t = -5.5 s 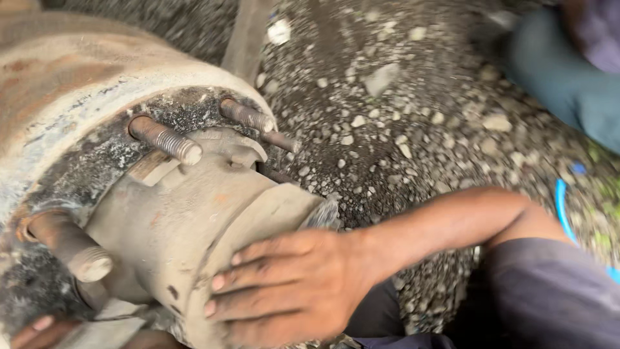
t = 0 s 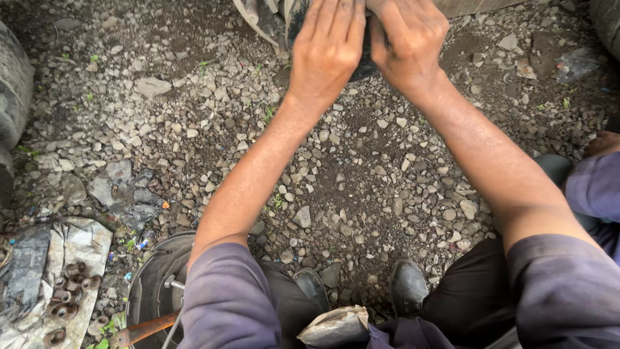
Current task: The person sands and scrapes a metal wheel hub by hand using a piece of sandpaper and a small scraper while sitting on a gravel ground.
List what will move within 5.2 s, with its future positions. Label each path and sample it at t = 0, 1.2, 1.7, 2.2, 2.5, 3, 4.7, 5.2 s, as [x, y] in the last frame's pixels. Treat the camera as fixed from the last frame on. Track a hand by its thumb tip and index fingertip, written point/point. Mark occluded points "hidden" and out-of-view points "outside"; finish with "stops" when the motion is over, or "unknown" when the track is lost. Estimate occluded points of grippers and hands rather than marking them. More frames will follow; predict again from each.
grey folded sandpaper: hidden hidden hidden hidden [348, 3] [355, 18] [357, 36] hidden

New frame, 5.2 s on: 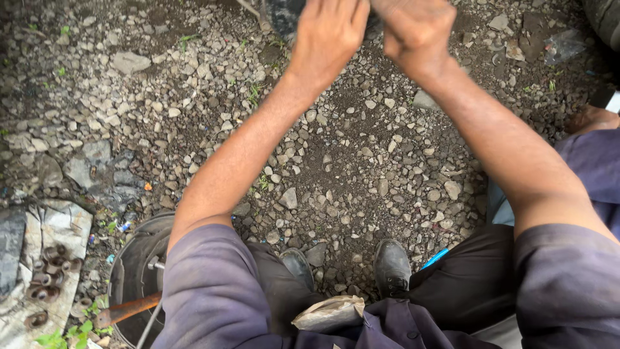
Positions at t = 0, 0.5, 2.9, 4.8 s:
left hand: [348, 20]/[354, 1] [352, 6]/outside outside outside

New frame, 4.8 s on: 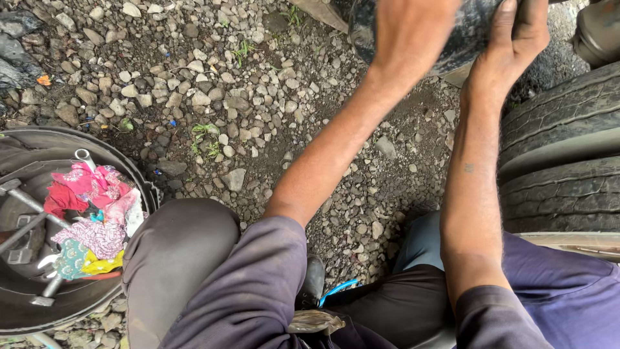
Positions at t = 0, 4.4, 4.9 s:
grey folded sandpaper: hidden [393, 39] [419, 48]
left hand: outside/[436, 3] [393, 47]/[389, 42] [442, 48]/[445, 33]

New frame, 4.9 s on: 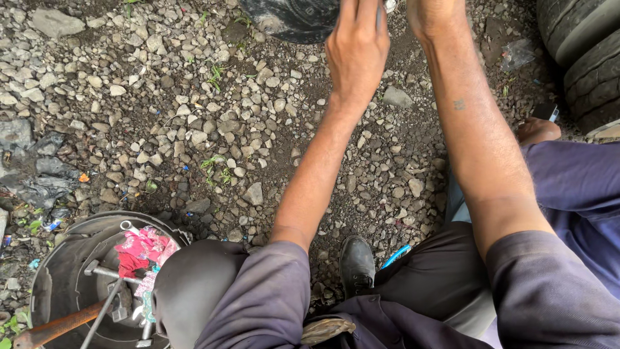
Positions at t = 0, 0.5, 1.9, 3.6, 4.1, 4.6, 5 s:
grey folded sandpaper: [354, 18] [386, 12] [400, 46] hidden [387, 57] [397, 42] [382, 55]
left hand: [377, 7]/outside [387, 27]/outside [388, 53]/[388, 53] [354, 48]/[362, 50] [353, 45]/[363, 53] [352, 45]/[361, 53] [350, 44]/[357, 59]

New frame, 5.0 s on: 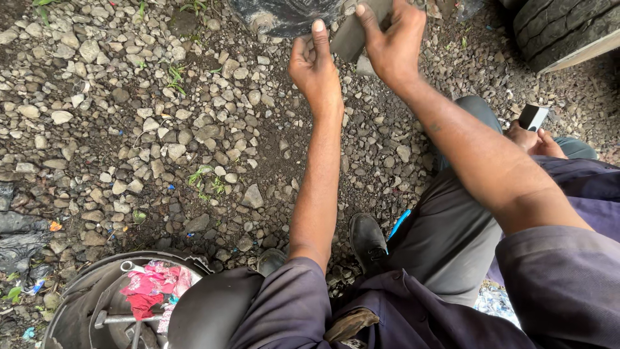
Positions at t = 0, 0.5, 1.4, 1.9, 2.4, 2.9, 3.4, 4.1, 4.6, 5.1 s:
grey folded sandpaper: [356, 33] [358, 28] [342, 32] [339, 31] [339, 33] [337, 31] [339, 34] [337, 31] [328, 35] [310, 39]
left hand: [320, 28]/[329, 42] [335, 34]/[331, 33] [323, 32]/[318, 36] [319, 30]/[318, 34] [320, 32]/[319, 36] [319, 31]/[319, 34] [319, 34]/[320, 36] [325, 29]/[319, 30] [321, 33]/[309, 28] [303, 33]/[308, 35]
right hand: [365, 2]/[375, 17] [369, 0]/[369, 14] [356, 12]/[360, 11] [353, 12]/[355, 15] [354, 11]/[359, 21] [352, 13]/[358, 21] [350, 14]/[358, 16] [349, 9]/[350, 9] [336, 16]/[337, 19] [326, 27]/[325, 30]

